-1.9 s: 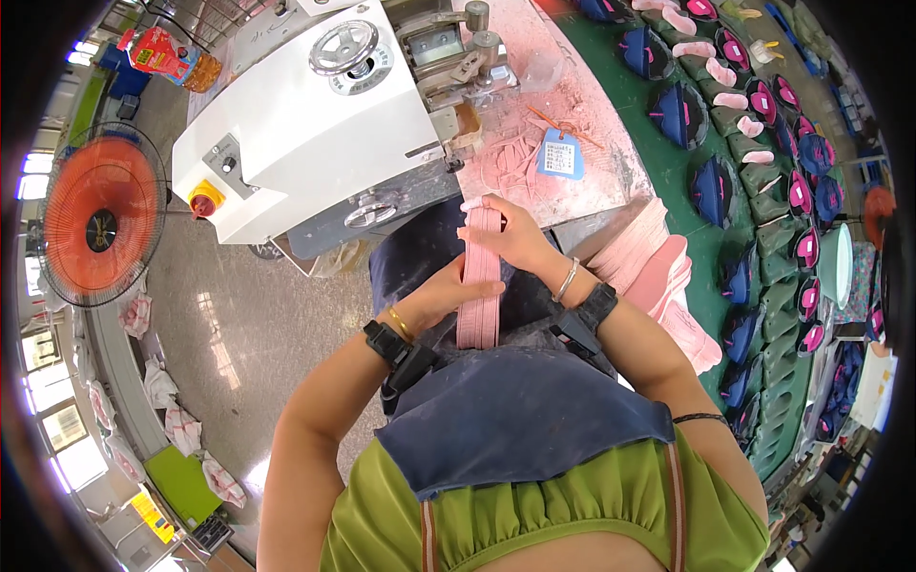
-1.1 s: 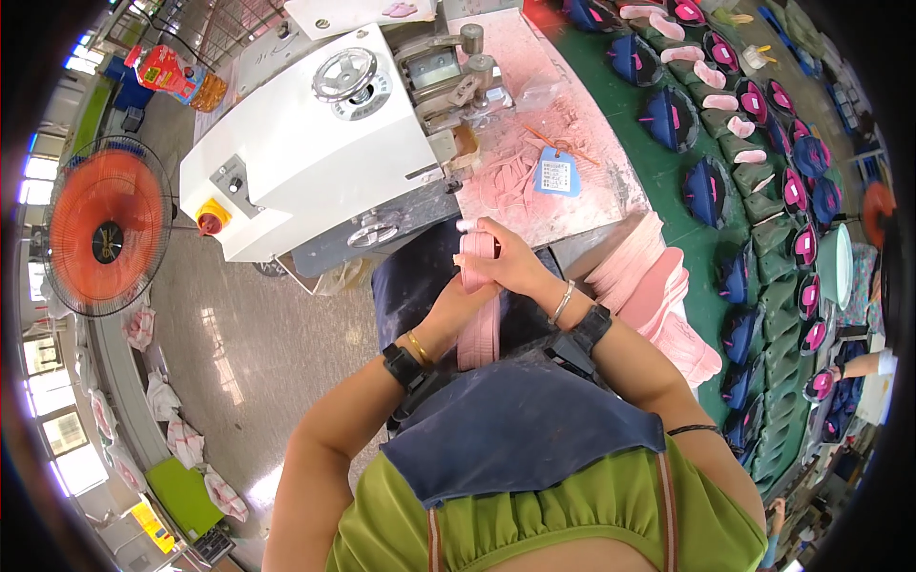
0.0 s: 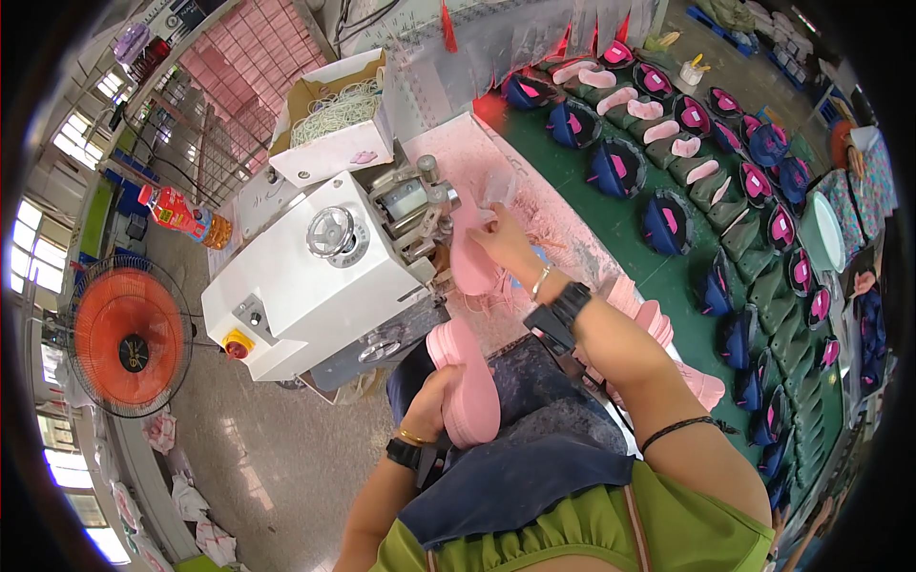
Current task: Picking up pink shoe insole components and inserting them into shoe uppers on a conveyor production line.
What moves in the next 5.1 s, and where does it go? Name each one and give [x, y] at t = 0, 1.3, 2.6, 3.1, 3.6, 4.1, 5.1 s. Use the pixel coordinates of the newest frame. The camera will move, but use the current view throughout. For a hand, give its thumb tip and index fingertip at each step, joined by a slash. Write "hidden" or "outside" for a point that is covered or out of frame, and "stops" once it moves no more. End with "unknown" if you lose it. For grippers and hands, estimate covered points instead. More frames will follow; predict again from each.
stack of pink insoles: [464, 382] [471, 375] [455, 385] [449, 387] [464, 380] [463, 383] [460, 400]
pink insole: [469, 246] [763, 248] [753, 222] stops
pink insole: hidden hidden [469, 194] [485, 166] [756, 259] [758, 250] [758, 250]
left hand: [461, 367]/[481, 361] [472, 376]/[474, 355] [455, 379]/[466, 368] [447, 381]/[452, 371] [452, 367]/[461, 362] [462, 369]/[472, 364] [448, 398]/[467, 392]
right hand: [476, 233]/[487, 208] [734, 261]/[743, 259] [505, 222]/[517, 200] [478, 187]/[482, 197] [723, 261]/[731, 264] [642, 250]/[643, 245] [505, 224]/[521, 210]

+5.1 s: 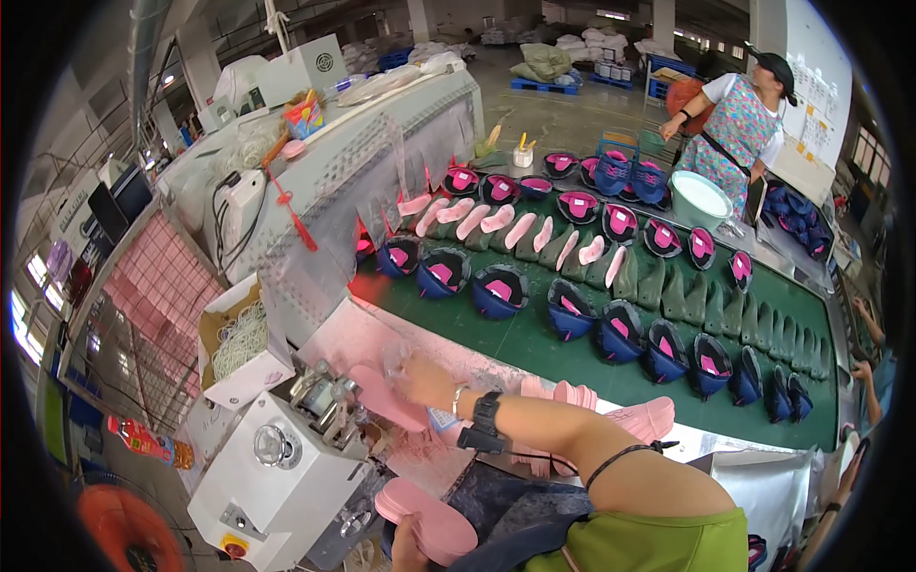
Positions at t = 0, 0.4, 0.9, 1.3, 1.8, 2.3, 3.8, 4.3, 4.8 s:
stack of pink insoles: [426, 521] [419, 522] [427, 506] [438, 497] [434, 517] [428, 526] [448, 508] [437, 535] [424, 537]
pink insole: [386, 398] [375, 343] [642, 276] [626, 266] stops
pink insole: hidden hidden hidden hidden [412, 413] [395, 410] [662, 285] stops
pink insole: hidden hidden hidden hidden hidden hidden [468, 466] [376, 385] [375, 359]
left hand: [416, 523]/[429, 513] [411, 521]/[424, 513] [418, 493]/[429, 486] [427, 492]/[433, 485] [424, 505]/[438, 496] [421, 521]/[429, 507] [447, 494]/[457, 489] [428, 528]/[440, 513] [416, 533]/[421, 522]
right hand: [392, 380]/[400, 363] [370, 356]/[376, 363] [636, 295]/[640, 292] [488, 380]/[493, 382] [406, 406]/[405, 375] [401, 379]/[410, 370] [466, 450]/[473, 449] [409, 392]/[414, 383] [378, 371]/[390, 371]

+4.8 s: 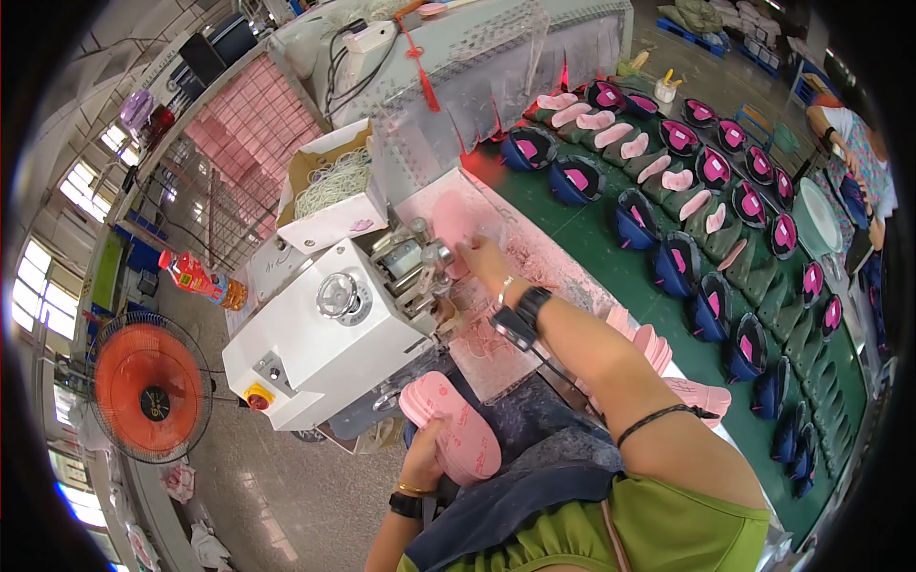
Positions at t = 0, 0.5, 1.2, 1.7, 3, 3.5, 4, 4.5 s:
stack of pink insoles: [451, 426] [463, 417] [471, 413] [484, 403] [444, 436] [488, 423] [480, 428] [469, 438]
pink insole: [454, 232] [716, 239] [732, 235] [716, 229] stops
pink insole: hidden hidden hidden hidden [453, 244] [748, 268] [759, 266] [759, 266]
left hand: [445, 420]/[453, 410] [457, 404]/[466, 396] [470, 419]/[476, 405] [482, 394]/[493, 386] [440, 426]/[447, 417] [486, 415]/[492, 405] [478, 422]/[486, 411] [474, 425]/[483, 415]
right hand: [452, 245]/[464, 249] [698, 252]/[708, 249] [702, 254]/[709, 252] [556, 331]/[555, 319] [458, 253]/[469, 259] [736, 277]/[744, 276] [665, 264]/[661, 258] [510, 314]/[514, 316]

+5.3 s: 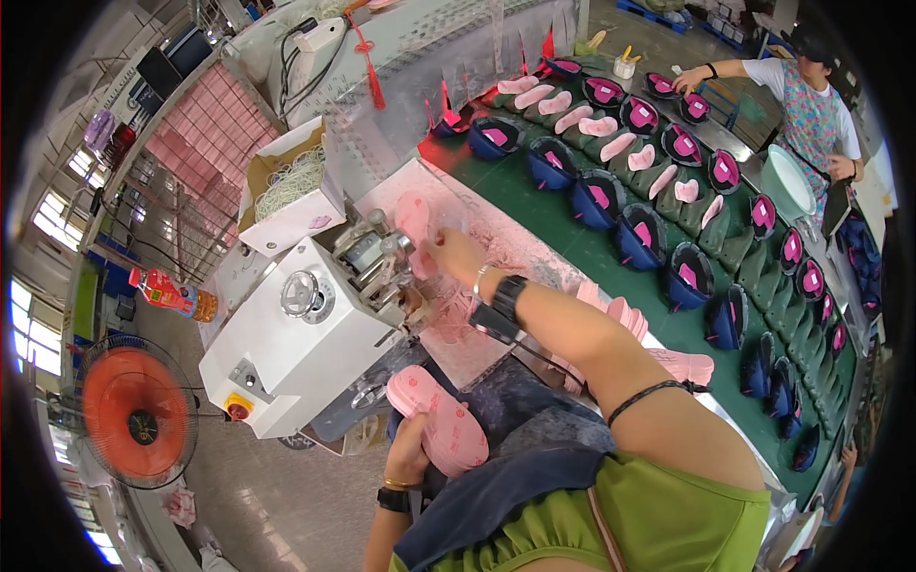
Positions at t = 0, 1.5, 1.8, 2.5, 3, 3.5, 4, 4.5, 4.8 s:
stack of pink insoles: [438, 419] [462, 394] [455, 412] [443, 415] [461, 404] [485, 384] [453, 413] [455, 416] [456, 421]
pink insole: [418, 235] [735, 221] stops
pink insole: hidden [504, 322] [444, 255] [472, 191] [761, 255] [749, 246] stops
pink insole: hidden hidden hidden hidden hidden hidden [449, 279] [450, 261] [491, 192]
left hand: [434, 416]/[448, 397] [459, 384]/[468, 374] [451, 401]/[468, 389] [434, 407]/[443, 399] [461, 394]/[471, 378] [481, 386]/[489, 373] [450, 401]/[462, 392] [450, 409]/[457, 400] [447, 418]/[456, 409]
right hand: [427, 244]/[440, 245] [489, 334]/[485, 316] [450, 257]/[460, 230] [457, 216]/[459, 223] [738, 271]/[746, 267] [561, 309]/[566, 317] [461, 262]/[468, 259] [469, 252]/[483, 252] [473, 211]/[482, 212]

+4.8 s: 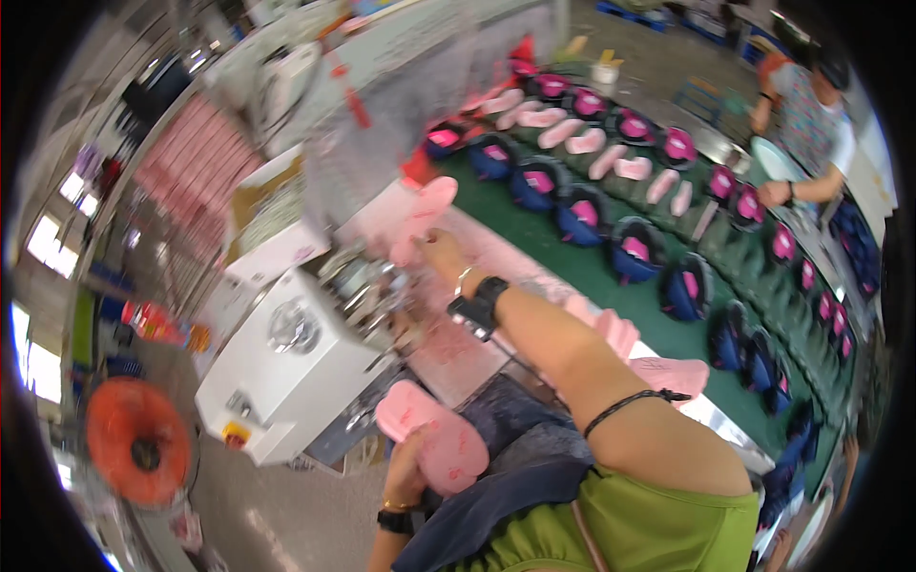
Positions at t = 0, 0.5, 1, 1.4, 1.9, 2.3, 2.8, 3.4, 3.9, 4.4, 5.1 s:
stack of pink insoles: [432, 436] [435, 425] [451, 405] [432, 422] [427, 435] [417, 442] [440, 428] [456, 402] [447, 429] [429, 447] [431, 441]
pink insole: [422, 220] [717, 232] [701, 221] stops
pink insole: hidden hidden hidden [449, 327] [415, 272] [401, 239] [715, 250] [717, 241] stops
pink insole: hidden hidden hidden hidden hidden hidden hidden hidden [412, 312] [412, 289] [689, 244]
left hand: [423, 435]/[431, 425] [431, 417]/[441, 404] [449, 403]/[455, 388] [422, 406]/[434, 394] [417, 422]/[432, 413] [410, 429]/[422, 420] [441, 416]/[451, 407] [459, 404]/[464, 394] [439, 411]/[455, 406] [412, 431]/[439, 425] [434, 417]/[449, 412]
right hand: [412, 239]/[421, 239] [702, 248]/[709, 242] [508, 322]/[508, 324] [445, 325]/[446, 303] [436, 273]/[443, 254] [405, 254]/[414, 255] [703, 260]/[712, 258] [513, 324]/[518, 329] [425, 297]/[432, 294] [425, 277]/[433, 267] [698, 261]/[706, 261]

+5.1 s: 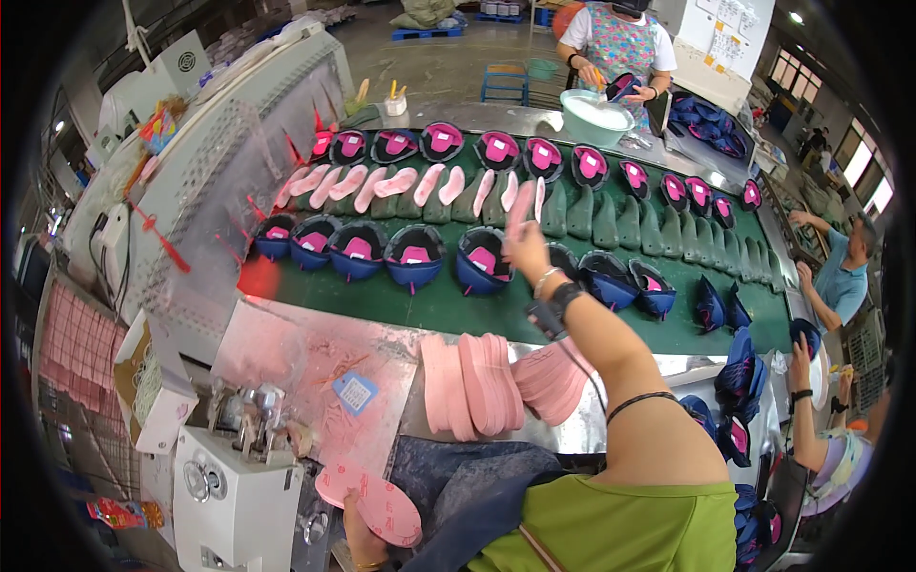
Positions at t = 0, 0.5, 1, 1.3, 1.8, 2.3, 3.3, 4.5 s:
stack of pink insoles: [369, 503] [379, 484] [366, 491] [373, 507] [371, 513] [377, 503] [375, 503] [374, 524]
pink insole: [518, 217] [561, 202] stops
pink insole: hidden hidden [304, 441] [247, 423] [245, 410] [477, 229] [566, 235] [566, 235]
pink insole: hidden hidden hidden hidden hidden hidden [355, 416] [399, 269]
left hand: [358, 482]/[371, 472] [368, 476]/[376, 464] [346, 474]/[364, 467] [348, 495]/[370, 482] [351, 500]/[365, 489] [355, 496]/[366, 481] [363, 488]/[373, 477] [361, 510]/[371, 501]
right hand: [531, 228]/[540, 223] [456, 256]/[454, 251] [350, 410]/[341, 391] [305, 383]/[299, 356] [287, 373]/[300, 367] [465, 247]/[469, 247] [353, 410]/[359, 408] [402, 282]/[408, 287]

